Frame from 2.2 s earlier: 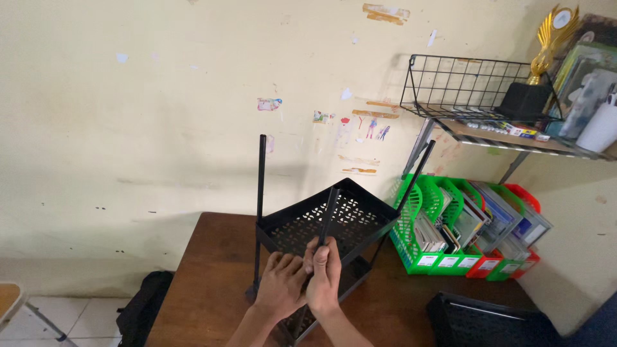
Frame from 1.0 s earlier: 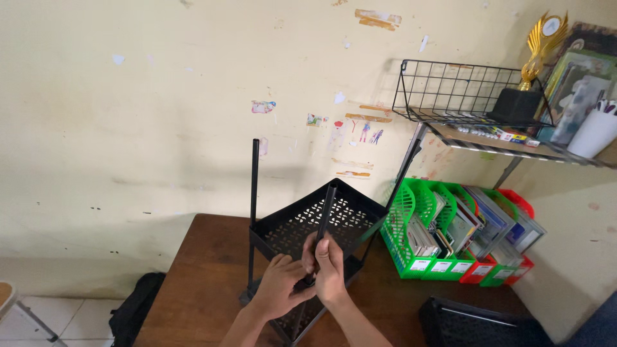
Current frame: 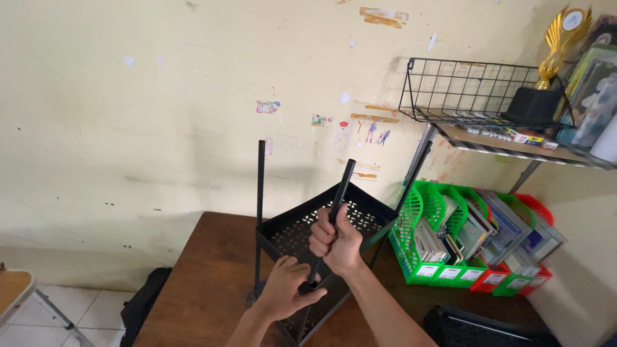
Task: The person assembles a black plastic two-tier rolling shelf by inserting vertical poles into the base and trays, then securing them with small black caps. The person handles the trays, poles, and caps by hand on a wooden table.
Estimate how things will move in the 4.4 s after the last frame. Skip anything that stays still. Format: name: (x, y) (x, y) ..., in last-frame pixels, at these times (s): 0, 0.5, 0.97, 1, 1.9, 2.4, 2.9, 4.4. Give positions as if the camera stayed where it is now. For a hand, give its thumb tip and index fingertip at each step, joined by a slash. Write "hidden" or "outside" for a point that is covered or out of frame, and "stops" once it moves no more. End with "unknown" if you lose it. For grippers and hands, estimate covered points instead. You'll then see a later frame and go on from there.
black pole: (331, 222) (339, 223) (340, 226) (340, 227) (311, 240) (314, 237) (313, 232) (322, 238)
left hand: (326, 294)/(310, 288) (323, 279)/(302, 285) (286, 246)/(293, 243) (284, 244)/(291, 239) (259, 231)/(262, 222) (263, 238)/(262, 229) (287, 257)/(254, 227) (266, 249)/(264, 238)
right hand: (351, 206)/(334, 235) (353, 211)/(333, 232) (371, 216)/(375, 205) (375, 216)/(379, 205) (374, 237)/(367, 233) (367, 245)/(368, 237) (364, 259)/(371, 227) (376, 239)/(376, 230)

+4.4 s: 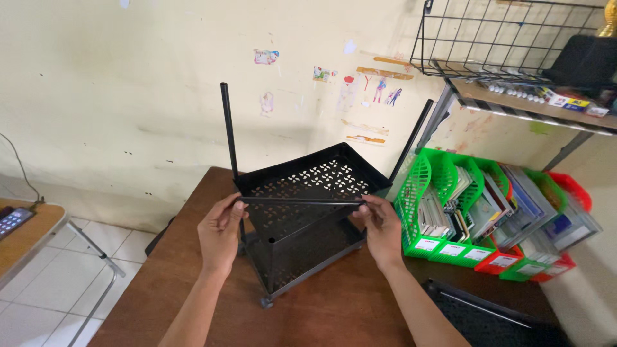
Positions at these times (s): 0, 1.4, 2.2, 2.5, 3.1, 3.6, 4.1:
black pole: (302, 201) (364, 247) (429, 291) (449, 299) (469, 314) (475, 326) (495, 333)
left hand: (240, 205)/(241, 195) (313, 276)/(300, 236) (374, 302)/(363, 268) (394, 312)/(381, 281) (409, 297)/(405, 295) (413, 306)/(411, 295) (433, 305)/(430, 296)
right hand: (361, 208)/(364, 199) (431, 281)/(439, 267) outside/(502, 325) outside/(524, 329) outside/(538, 342) outside outside

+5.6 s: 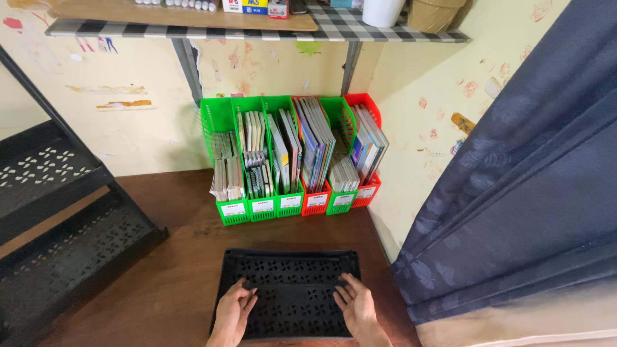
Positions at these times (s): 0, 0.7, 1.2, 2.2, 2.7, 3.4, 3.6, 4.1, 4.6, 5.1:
black two-tier rolling shelf: (56, 227) (56, 227) (56, 227) (56, 227) (56, 227) (56, 227) (56, 227) (56, 227) (78, 208) (92, 217)
black pole: (294, 284) (294, 265) stops
left hand: (244, 291)/(241, 283) (255, 276)/(243, 269) (259, 278)/(250, 265) (261, 278)/(253, 262) (238, 298)/(238, 276) (117, 311)/(114, 275) (46, 299)/(29, 256) outside outside outside
right hand: (351, 274)/(343, 273) (341, 269)/(347, 266) (337, 273)/(344, 266) (332, 287)/(339, 265) (307, 296)/(309, 275) (154, 290)/(146, 264) (87, 278)/(71, 248) outside outside outside

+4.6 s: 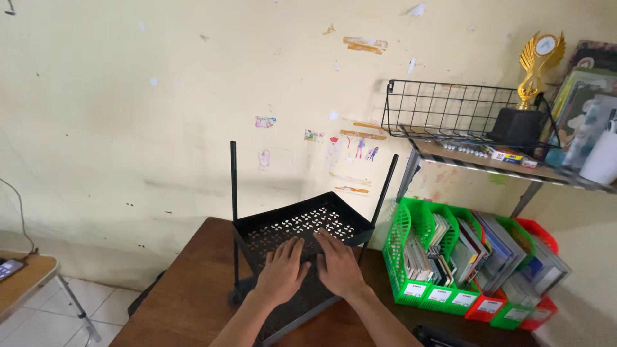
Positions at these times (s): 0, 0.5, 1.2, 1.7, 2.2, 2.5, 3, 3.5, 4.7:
black two-tier rolling shelf: (301, 255) (305, 265) (293, 263) (288, 264) (292, 270) (298, 268) (298, 255) (291, 261) (295, 263)
black pole: (234, 181) (234, 172) (241, 168) (259, 163) (282, 162) (311, 163) (327, 164) (354, 179) (378, 232)
left hand: (309, 263)/(301, 238) (280, 268)/(277, 256) (305, 279)/(306, 259) (300, 266)/(288, 261) (286, 263)/(279, 248) (265, 266)/(258, 252) (311, 293)/(308, 263) (286, 279)/(278, 284) (326, 290)/(329, 266)
right hand: (321, 257)/(317, 233) (309, 269)/(308, 252) (309, 279)/(314, 260) (319, 304)/(309, 295) (343, 294)/(338, 273) (329, 294)/(330, 273) (309, 300)/(311, 273) (293, 299)/(300, 283) (351, 287)/(349, 277)

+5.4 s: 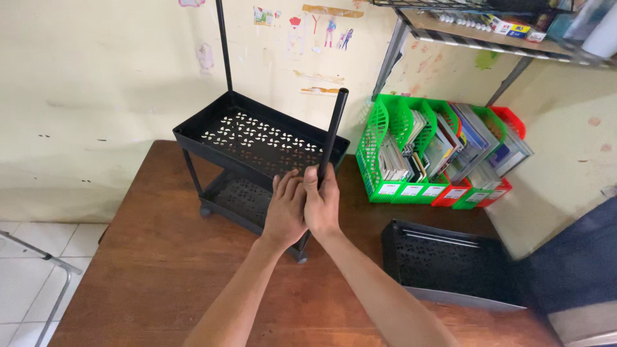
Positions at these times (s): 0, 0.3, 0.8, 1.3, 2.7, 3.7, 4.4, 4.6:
black pole: (330, 145) (320, 151) (319, 155) (321, 159) (324, 159) (327, 155) stops
left hand: (317, 202)/(310, 181) (313, 215)/(305, 196) (307, 204)/(303, 193) (309, 212)/(302, 201) (312, 212)/(307, 206) (321, 214)/(308, 208) (321, 207)/(307, 199) (323, 209)/(311, 201)
right hand: (312, 170)/(310, 174) (300, 165)/(309, 189) (305, 161)/(299, 184) (304, 168)/(300, 189) (314, 167)/(308, 186) (339, 144)/(329, 173) (333, 140)/(318, 165) (333, 130)/(321, 145)

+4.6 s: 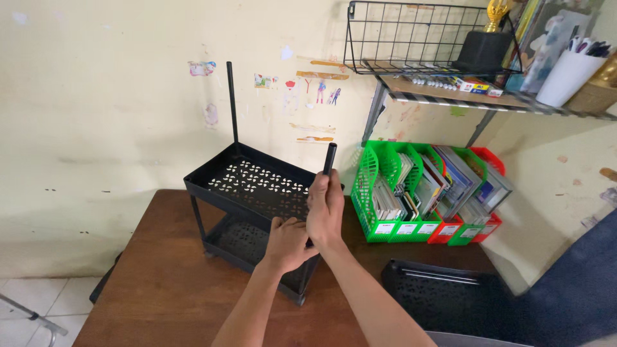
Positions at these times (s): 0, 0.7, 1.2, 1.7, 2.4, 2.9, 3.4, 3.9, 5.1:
black pole: (321, 196) (316, 191) (315, 192) (315, 192) (312, 191) (336, 178) (299, 197) (296, 196) (290, 207)
left hand: (319, 248)/(307, 241) (316, 246)/(302, 243) (313, 246)/(299, 241) (315, 243)/(305, 233) (317, 244)/(307, 235) (319, 242)/(311, 231) (255, 196)/(255, 193) (252, 197)/(246, 190) (239, 209)/(240, 199)
right hand: (324, 176)/(314, 189) (335, 160)/(324, 191) (326, 164)/(315, 191) (329, 151)/(314, 157) (323, 133)/(308, 158) (365, 120)/(353, 143) (343, 189)/(340, 198) (345, 198)/(345, 193) (345, 209)/(347, 204)

